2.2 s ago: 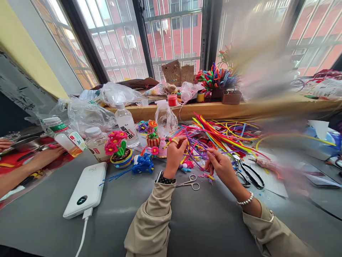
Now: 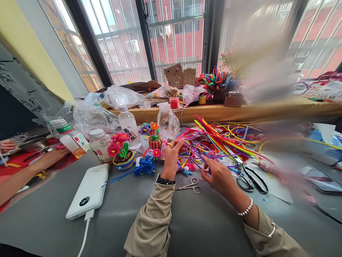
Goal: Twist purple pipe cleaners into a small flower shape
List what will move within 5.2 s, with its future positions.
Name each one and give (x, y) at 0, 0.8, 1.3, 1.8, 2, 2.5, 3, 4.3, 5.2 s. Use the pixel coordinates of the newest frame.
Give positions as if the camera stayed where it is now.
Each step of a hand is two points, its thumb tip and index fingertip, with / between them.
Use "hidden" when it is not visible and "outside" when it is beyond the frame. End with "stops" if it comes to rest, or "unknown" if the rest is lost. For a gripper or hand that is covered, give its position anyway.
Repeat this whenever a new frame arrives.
left hand: (185, 140)/(183, 142) (180, 139)/(180, 142) (187, 140)/(185, 140) (193, 142)/(194, 151) (189, 140)/(189, 149) (185, 139)/(184, 149) (186, 141)/(182, 142) (193, 144)/(193, 145) (189, 143)/(188, 144)
right hand: (202, 168)/(199, 156) (202, 169)/(197, 166) (198, 167)/(194, 174) (198, 166)/(197, 174) (196, 166)/(199, 178) (207, 162)/(206, 162) (211, 159)/(210, 159) (214, 153)/(209, 154) (210, 156)/(207, 152)

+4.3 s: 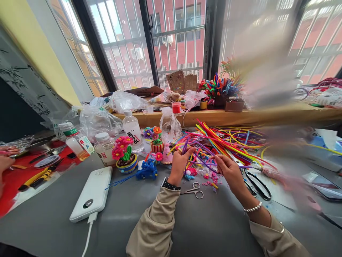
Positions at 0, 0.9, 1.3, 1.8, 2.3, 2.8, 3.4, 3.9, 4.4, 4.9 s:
left hand: (195, 148)/(195, 149) (192, 147)/(190, 148) (189, 146)/(187, 146) (188, 145)/(187, 146) (189, 146)/(188, 146) (190, 148)/(189, 149) (188, 147)/(188, 148) (186, 146)/(185, 146) stops
right hand: (216, 157)/(211, 158) (212, 161)/(209, 156) (209, 166)/(210, 155) (210, 165)/(210, 155) (213, 160)/(213, 156) (217, 158)/(216, 156) (213, 161)/(213, 157) (209, 167)/(208, 163) (213, 164)/(211, 163) (214, 164)/(214, 165)

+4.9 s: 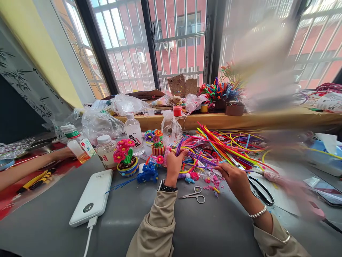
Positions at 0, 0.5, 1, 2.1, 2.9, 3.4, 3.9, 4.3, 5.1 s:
purple pipe cleaners: (199, 158) (198, 156) (197, 157) (198, 158) (209, 155) (209, 155) (215, 154) (219, 159) (215, 162)
left hand: (188, 150)/(187, 150) (185, 148)/(184, 148) (185, 145)/(186, 146) (195, 148)/(204, 145) (210, 162)/(204, 160) (210, 160)/(206, 159) (213, 169)/(212, 169) (214, 172)/(211, 172) (201, 154)/(199, 153)
right hand: (216, 168)/(215, 168) (217, 165)/(215, 166) (214, 166)/(213, 171) (203, 168)/(198, 169) (208, 166)/(210, 170) (210, 163)/(211, 168) (213, 161)/(215, 167) (222, 158)/(218, 160) (215, 165)/(209, 156)

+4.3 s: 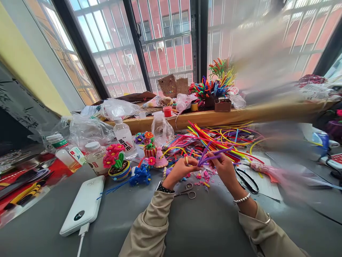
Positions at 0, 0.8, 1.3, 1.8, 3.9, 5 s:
purple pipe cleaners: (207, 156) (203, 160) (195, 152) (198, 154) (182, 145) (192, 152)
large black scissors: (243, 178) (243, 178) (243, 178) (243, 178) (222, 161) (215, 175)
left hand: (202, 169)/(200, 169) (189, 152)/(188, 152) (196, 158)/(194, 156) (198, 159)/(199, 157) (179, 147)/(183, 146) (191, 153)/(193, 158)
right hand: (210, 154)/(207, 157) (202, 162)/(198, 154) (208, 156)/(204, 147) (217, 157)/(214, 153) (245, 173)/(220, 167) (245, 193)/(216, 183)

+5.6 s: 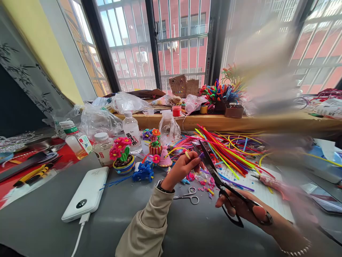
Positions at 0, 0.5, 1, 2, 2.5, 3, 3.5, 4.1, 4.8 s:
purple pipe cleaners: (201, 157) (202, 157) (204, 161) (205, 166) (198, 158) (192, 158) (197, 162) (204, 166) (205, 167)
large black scissors: (221, 184) (220, 181) (223, 186) (228, 182) (234, 180) (236, 188) (246, 194) stops
left hand: (202, 159)/(199, 164) (203, 161)/(199, 166) (203, 164)/(201, 169) (204, 167)/(202, 171) (200, 158)/(199, 162) (195, 153)/(194, 154) (200, 156)/(197, 157) (191, 150)/(192, 152) (194, 153)/(192, 154)
right hand: (261, 208)/(222, 197) (251, 204)/(224, 201) (261, 215)/(232, 215) (236, 197)/(243, 215) (228, 185)/(233, 192) (232, 183)/(235, 182) (196, 167)/(197, 175) (215, 156)/(215, 159) (210, 160)/(209, 159)

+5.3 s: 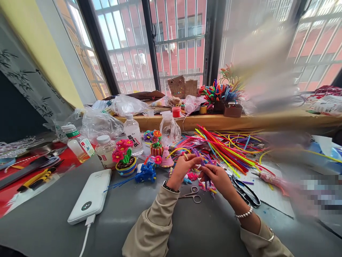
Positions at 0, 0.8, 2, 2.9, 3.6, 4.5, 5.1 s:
purple pipe cleaners: (204, 164) (210, 168) (205, 167) (204, 165) (203, 164) (203, 163) (202, 161)
left hand: (202, 158)/(201, 160) (209, 167)/(208, 170) (205, 163)/(203, 158) (200, 158)/(198, 159) (200, 156)/(197, 157) (194, 149)/(196, 150) unknown
right hand: (201, 167)/(198, 172) (212, 160)/(210, 160) (207, 163)/(205, 165) (205, 169)/(203, 161) (206, 166)/(203, 165) (208, 168)/(209, 170) (207, 165)/(207, 167)

